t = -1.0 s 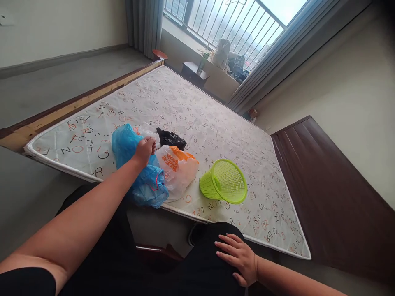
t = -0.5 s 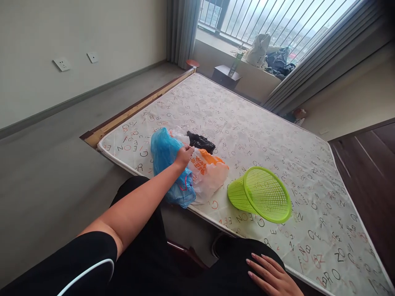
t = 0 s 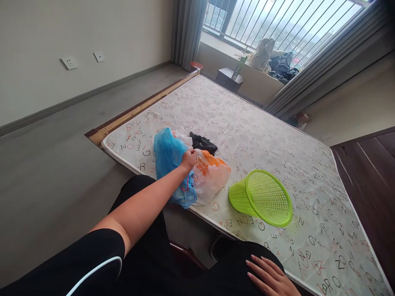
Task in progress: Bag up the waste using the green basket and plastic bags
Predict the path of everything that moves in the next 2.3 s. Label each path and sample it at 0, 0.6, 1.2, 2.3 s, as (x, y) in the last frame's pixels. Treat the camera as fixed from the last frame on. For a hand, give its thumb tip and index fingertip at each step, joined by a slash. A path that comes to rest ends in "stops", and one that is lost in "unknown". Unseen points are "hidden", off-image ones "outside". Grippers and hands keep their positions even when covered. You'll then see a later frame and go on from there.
left hand: (198, 152)/(196, 156) (197, 150)/(196, 155) (199, 151)/(197, 155) (211, 176)/(202, 174)

